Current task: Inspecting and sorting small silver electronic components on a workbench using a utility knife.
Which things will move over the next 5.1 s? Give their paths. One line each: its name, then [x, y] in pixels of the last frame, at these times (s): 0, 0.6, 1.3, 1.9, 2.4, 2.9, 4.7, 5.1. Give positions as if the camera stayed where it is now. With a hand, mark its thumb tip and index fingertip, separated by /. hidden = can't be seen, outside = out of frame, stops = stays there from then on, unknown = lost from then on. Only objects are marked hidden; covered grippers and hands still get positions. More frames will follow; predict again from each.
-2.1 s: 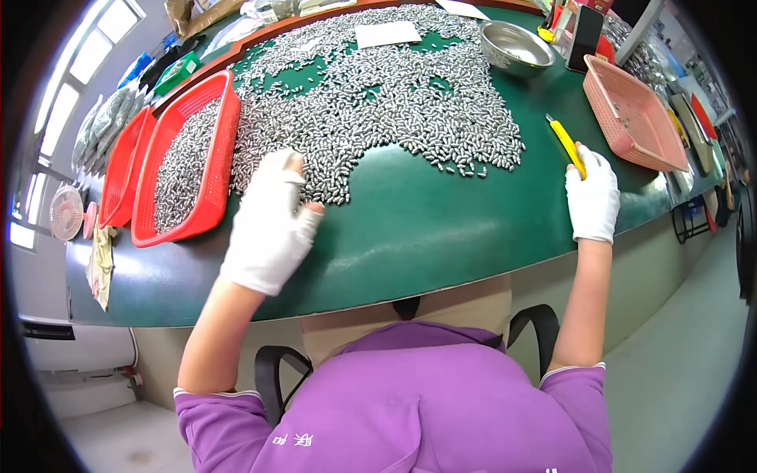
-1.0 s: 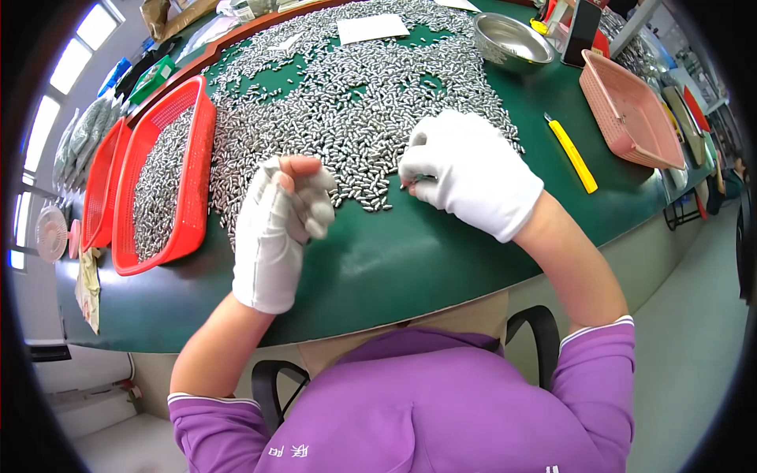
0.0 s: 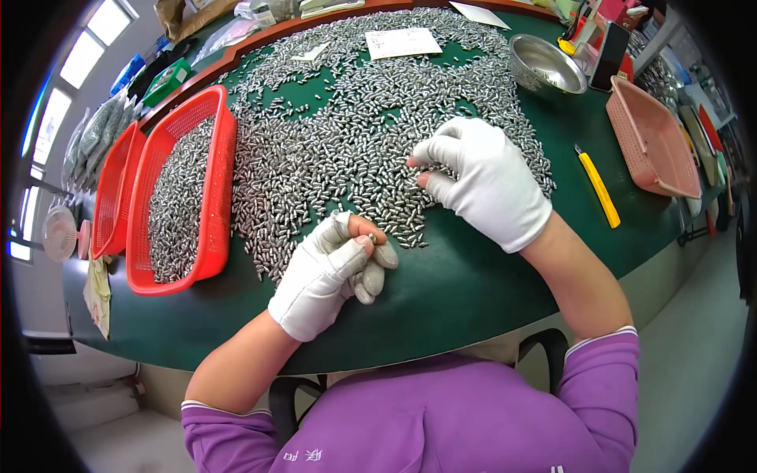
left hand: [366, 235]/[377, 237] [383, 244]/[385, 231] [380, 227]/[387, 240] [385, 248]/[394, 234] [383, 234]/[388, 245] [374, 231]/[391, 236] [379, 236]/[390, 241] [378, 237]/[391, 243]
right hand: [422, 180]/[420, 167] [419, 198]/[424, 186] [422, 203]/[419, 186] [398, 240]/[403, 224] [432, 191]/[422, 176] [439, 210]/[435, 199] [409, 208]/[413, 199] [417, 198]/[416, 189]

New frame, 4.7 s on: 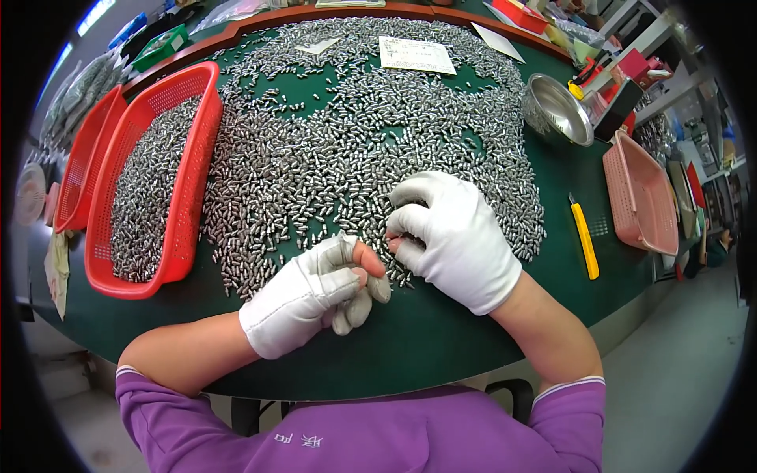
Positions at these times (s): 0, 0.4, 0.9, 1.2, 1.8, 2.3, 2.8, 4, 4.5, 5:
right hand: [398, 238]/[404, 229] [408, 228]/[410, 219] [426, 257]/[422, 246] [398, 266]/[400, 253] [421, 228]/[421, 216] [403, 256]/[406, 245] [402, 246]/[399, 235] [387, 279]/[388, 265] [430, 219]/[430, 209] [405, 255]/[408, 246]

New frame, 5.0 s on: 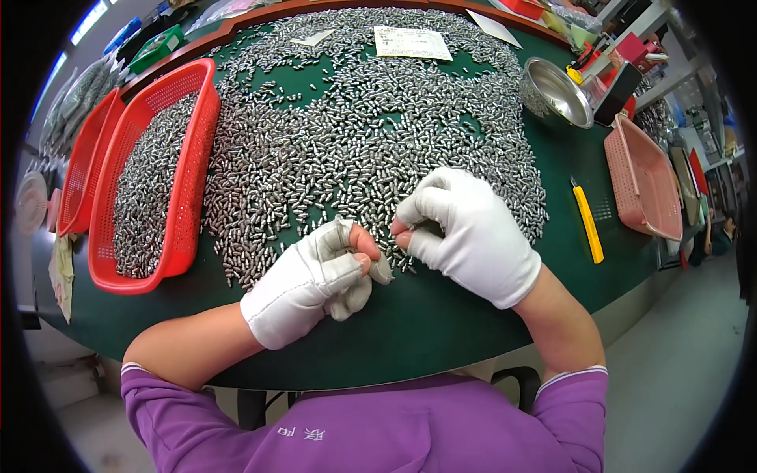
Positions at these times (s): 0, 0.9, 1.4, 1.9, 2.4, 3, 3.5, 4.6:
left hand: [373, 253]/[371, 254] [366, 245]/[379, 255] [344, 222]/[390, 223] [349, 241]/[380, 214] [369, 250]/[376, 243] [367, 246]/[369, 247] [356, 244]/[365, 237] [367, 244]/[377, 253]
right hand: [406, 240]/[408, 230] [415, 223]/[413, 212] [411, 215]/[412, 204] [409, 209]/[416, 203] [380, 253]/[380, 236] [386, 253]/[380, 232] [418, 212]/[418, 204] [419, 201]/[422, 189]

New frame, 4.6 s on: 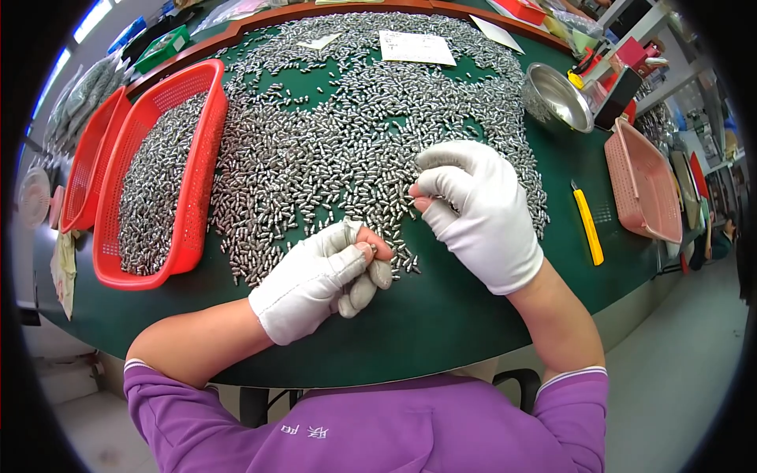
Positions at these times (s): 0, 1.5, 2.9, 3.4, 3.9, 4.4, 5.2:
yellow utility knife: [588, 225] [588, 225] [588, 225] [588, 225] [572, 197] [477, 321] [417, 354]
left hand: [372, 244]/[381, 253] [377, 254]/[373, 258] [369, 252]/[371, 257] [364, 238]/[367, 247] [120, 147]/[123, 143] [343, 320]/[345, 325] [359, 318]/[361, 319]
right hand: [422, 203]/[426, 191] [392, 252]/[393, 231] [479, 128]/[487, 129] [565, 133]/[570, 123] [586, 218]/[592, 213] [488, 359]/[507, 309] [438, 384]/[427, 345]

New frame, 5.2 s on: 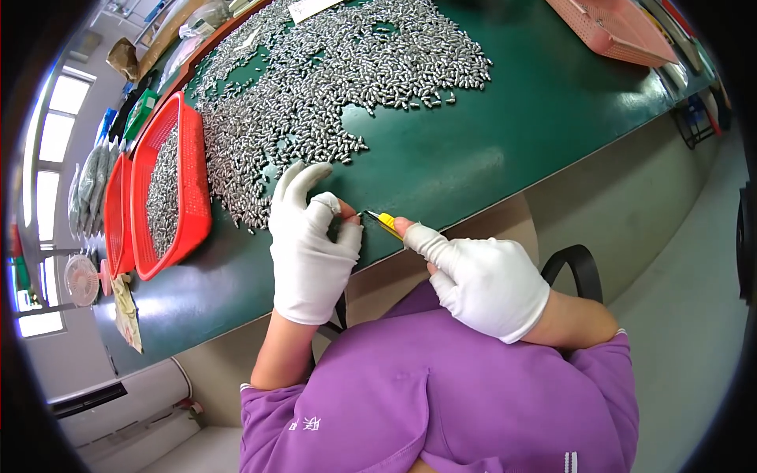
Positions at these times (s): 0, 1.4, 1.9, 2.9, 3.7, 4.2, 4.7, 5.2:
yellow utility knife: [395, 228] [492, 20] [492, 20] [492, 20] [513, 26] [491, 138] [402, 233] [395, 230]
left hand: [343, 220]/[338, 216] [290, 140]/[294, 134] [274, 148]/[290, 142] [300, 153]/[306, 149] [327, 177]/[319, 174] [358, 228]/[350, 223] [353, 232]/[351, 229] [358, 237]/[350, 236]
right hand: [443, 266]/[405, 219] [486, 68]/[480, 54] [395, 165]/[385, 161] [370, 173]/[367, 165] [508, 35]/[516, 15] [515, 166]/[497, 142] [452, 270]/[408, 230] [443, 273]/[403, 226]

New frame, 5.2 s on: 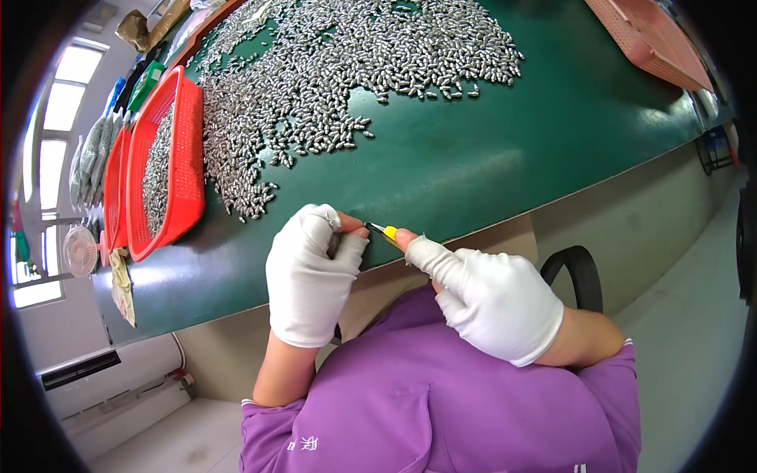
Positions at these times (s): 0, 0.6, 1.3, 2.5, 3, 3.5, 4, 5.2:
yellow utility knife: [396, 239] [446, 207] [304, 218] [446, 109] [486, 139] [412, 224] [391, 222] [558, 49]
left hand: [357, 234]/[348, 233] [319, 219]/[313, 214] [175, 255]/[183, 256] [325, 164]/[323, 157] [349, 229]/[354, 214] [349, 222]/[348, 219] [349, 224]/[346, 224] [274, 152]/[297, 149]
right hand: [445, 284]/[407, 229] [451, 243]/[439, 169] [335, 228]/[348, 207] [422, 154]/[416, 115] [495, 187]/[474, 119] [453, 270]/[426, 206] [439, 277]/[404, 215] [475, 85]/[465, 70]

